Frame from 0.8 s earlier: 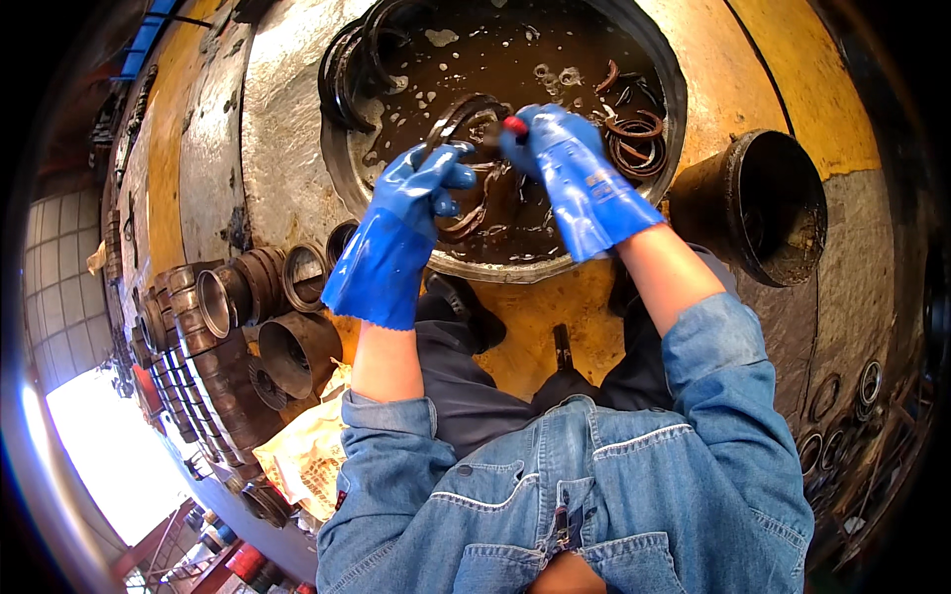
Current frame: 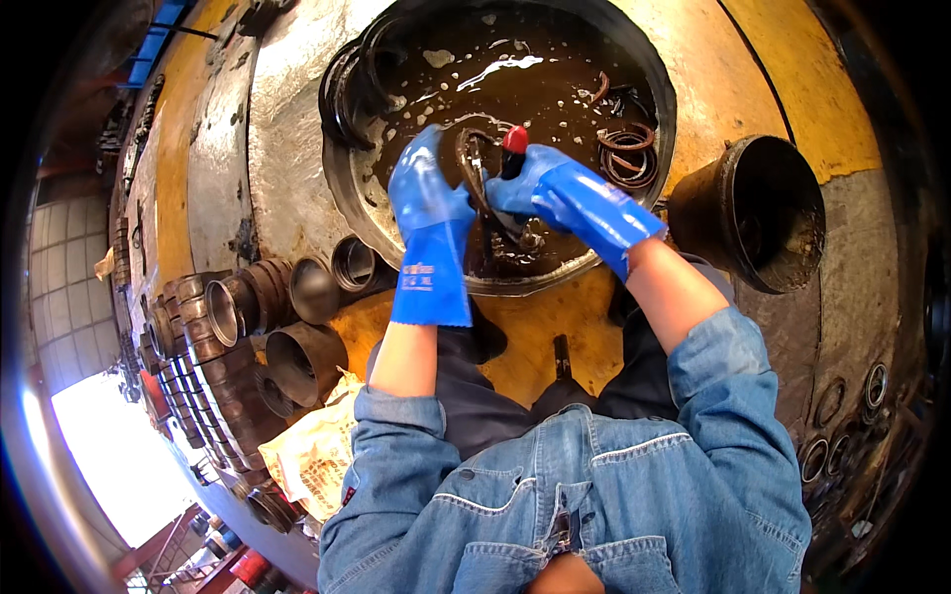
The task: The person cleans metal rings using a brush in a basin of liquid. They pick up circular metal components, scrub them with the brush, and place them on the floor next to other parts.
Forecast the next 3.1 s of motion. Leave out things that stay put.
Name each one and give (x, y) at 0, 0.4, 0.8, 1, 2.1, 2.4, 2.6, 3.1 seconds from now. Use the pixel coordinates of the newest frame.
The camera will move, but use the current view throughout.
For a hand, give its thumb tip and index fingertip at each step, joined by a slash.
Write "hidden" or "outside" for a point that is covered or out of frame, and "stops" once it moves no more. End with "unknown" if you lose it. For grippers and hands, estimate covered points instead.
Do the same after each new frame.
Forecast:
large dark metal ring: (493, 190) (477, 211) (470, 217) (476, 205) (471, 204) (466, 202) (465, 203) (472, 196)
brush with red-tipped black handle: (513, 157) (491, 189) (476, 205) (488, 202) (499, 117) (449, 157) (490, 125) (506, 121)
left hand: (457, 166)/(435, 136) (415, 162)/(450, 166) (441, 164)/(465, 154) (448, 159)/(466, 137) (425, 198)/(428, 187) (432, 197)/(445, 185) (433, 200)/(438, 180) (394, 167)/(426, 173)
right hand: (485, 195)/(508, 203) (490, 222)/(507, 210) (480, 232)/(492, 216) (495, 221)/(502, 209) (475, 128)/(490, 140) (437, 162)/(449, 166) (470, 130)/(478, 142) (480, 135)/(494, 139)

